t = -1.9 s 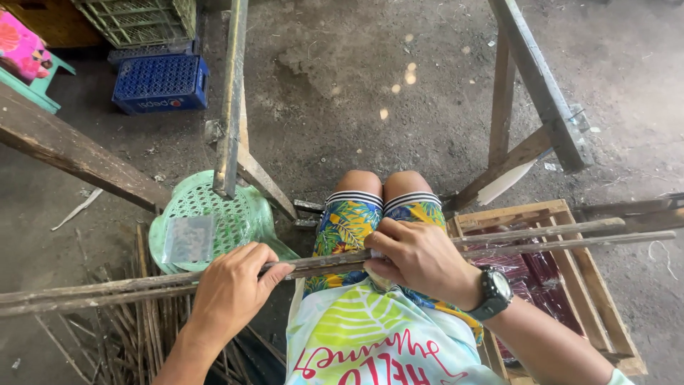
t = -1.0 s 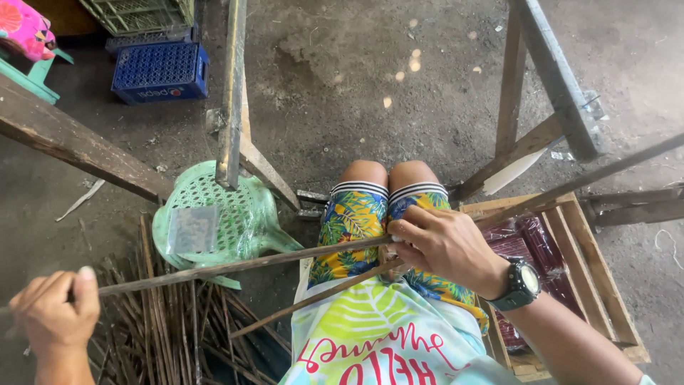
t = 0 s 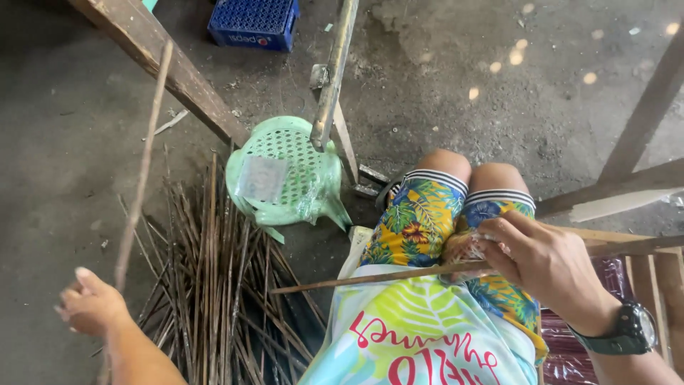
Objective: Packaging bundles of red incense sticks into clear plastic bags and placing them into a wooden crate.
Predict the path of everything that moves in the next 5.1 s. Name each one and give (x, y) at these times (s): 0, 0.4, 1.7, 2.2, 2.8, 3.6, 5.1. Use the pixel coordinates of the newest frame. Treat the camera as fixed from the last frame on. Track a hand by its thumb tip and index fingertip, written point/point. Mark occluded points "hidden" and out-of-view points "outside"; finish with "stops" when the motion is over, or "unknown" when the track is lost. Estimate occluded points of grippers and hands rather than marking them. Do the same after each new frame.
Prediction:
long thin wooden rod: (481, 264) (572, 254) (359, 237) (198, 227) hidden hidden hidden
bagged bundle of red incense sticks: (466, 257) (481, 254) (499, 266) (488, 266) (490, 264) (510, 258) (495, 264)
left hand: (79, 269)/(87, 291) (386, 268)/(382, 247) (293, 235)/(272, 219) (90, 242)/(110, 250) (223, 226)/(224, 223) (494, 274)/(488, 276) (461, 285)/(464, 287)
right hand: (482, 245)/(484, 234) (486, 244)/(496, 239) (515, 273)/(525, 266) (510, 268)/(521, 264) (524, 242)/(510, 231) (528, 269)/(527, 271) (527, 254)/(527, 273)

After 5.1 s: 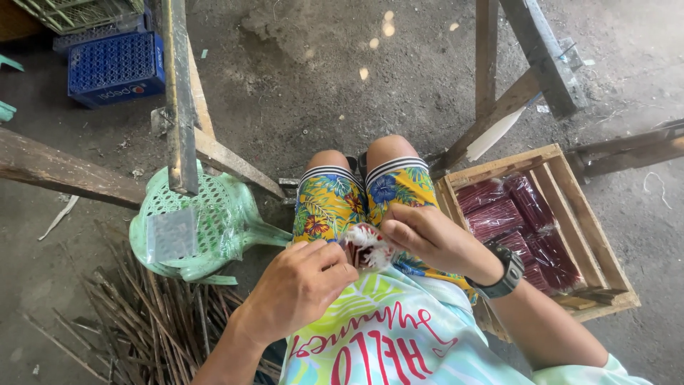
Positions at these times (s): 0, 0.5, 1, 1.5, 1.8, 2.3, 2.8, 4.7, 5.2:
bagged bundle of red incense sticks: (367, 248) (368, 253) (367, 242) (374, 220) (458, 182) (608, 225) (549, 232) hidden hidden
left hand: (347, 279)/(347, 281) (357, 278)/(348, 276) (339, 224)/(333, 226) (388, 215)/(385, 198) (294, 163)/(307, 158) (334, 168)/(321, 159) (340, 166)/(327, 158) unknown
right hand: (384, 229)/(399, 244) (387, 235)/(394, 240) (371, 261)/(354, 229) (368, 244)/(360, 214) (466, 197)/(452, 176) (614, 224)/(619, 219) (552, 237)/(557, 227) unknown

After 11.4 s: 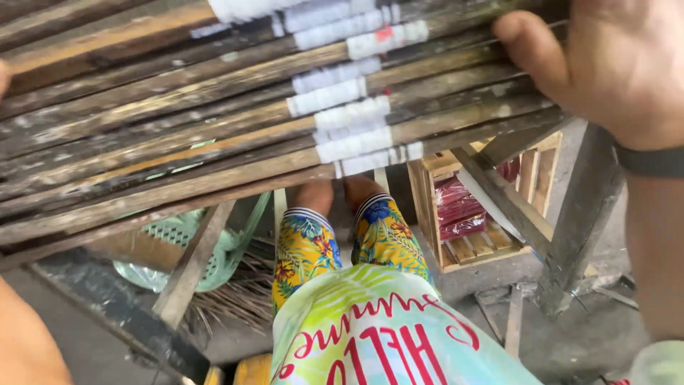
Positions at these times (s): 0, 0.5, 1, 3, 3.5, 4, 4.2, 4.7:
row of wooden rods with hanging red sticks: (321, 70) (297, 244) (283, 348) stops
long wax-speckled wooden rod: (358, 166) (331, 299) (315, 380) outside stops
bundle of red incense sticks with white loops: hidden hidden (324, 363) (430, 372) stops
clear plastic bag: hidden hidden hidden (272, 325) (276, 337) (278, 362) outside outside

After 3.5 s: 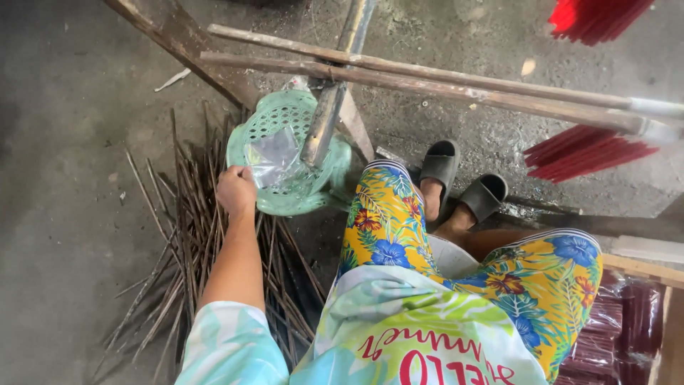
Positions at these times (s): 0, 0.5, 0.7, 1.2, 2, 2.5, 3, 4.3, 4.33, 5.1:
long wax-speckled wooden rod: (577, 114) (577, 114) (577, 114) (577, 114) (577, 114) (577, 114) (577, 114) (577, 114) (577, 114) (610, 116)
bundle of red incense sticks with white loops: (593, 152) (593, 152) (593, 152) (593, 152) (593, 152) (593, 152) (593, 152) (593, 152) (593, 152) (627, 155)
clear plastic bag: (271, 157) (260, 157) (236, 155) (360, 232) (470, 280) (459, 275) (482, 262) (516, 269) (515, 270) (500, 282)
left hand: (247, 171)/(245, 174) (225, 161)/(231, 162) (212, 154)/(218, 165) (339, 211)/(345, 220) (463, 249)/(459, 258) (427, 214)/(423, 229) (472, 258)/(464, 250) (535, 233)/(529, 226) (543, 228)/(536, 221) outside/(676, 117)

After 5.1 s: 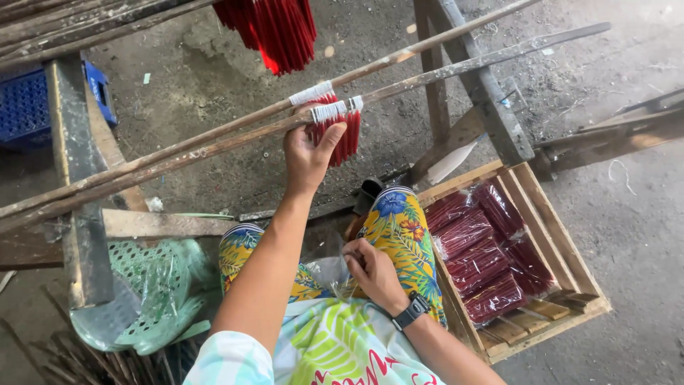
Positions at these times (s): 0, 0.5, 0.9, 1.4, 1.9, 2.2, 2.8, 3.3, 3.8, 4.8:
long wax-speckled wooden rod: (299, 120) (298, 140) (272, 157) (270, 161) (270, 160) (271, 158) (270, 157) (274, 157) (279, 155) (271, 158)
bundle of red incense sticks with white loops: (337, 134) (338, 167) (295, 209) (311, 212) (307, 204) (307, 200) (306, 197) (310, 191) (317, 184) (309, 178)
clear plastic bag: (333, 273) (333, 272) (330, 257) (328, 267) (325, 267) (324, 261) (322, 254) (322, 244) (325, 231) (300, 216)
left hand: (350, 126)/(327, 101) (362, 152)/(357, 156) (306, 214)/(317, 197) (322, 224)/(332, 194) (322, 210)/(321, 186) (323, 205)/(319, 181) (324, 200)/(321, 182) (301, 212)/(318, 201) (321, 214)/(319, 211) (307, 199)/(295, 164)
right hand: (348, 254)/(344, 252) (348, 260)/(347, 255) (346, 243)/(356, 243) (335, 230)/(335, 221) (331, 255)/(331, 239) (337, 248)/(337, 238) (336, 234)/(332, 244) (341, 217)/(336, 222) (339, 207)/(339, 213) (312, 218)/(312, 214)

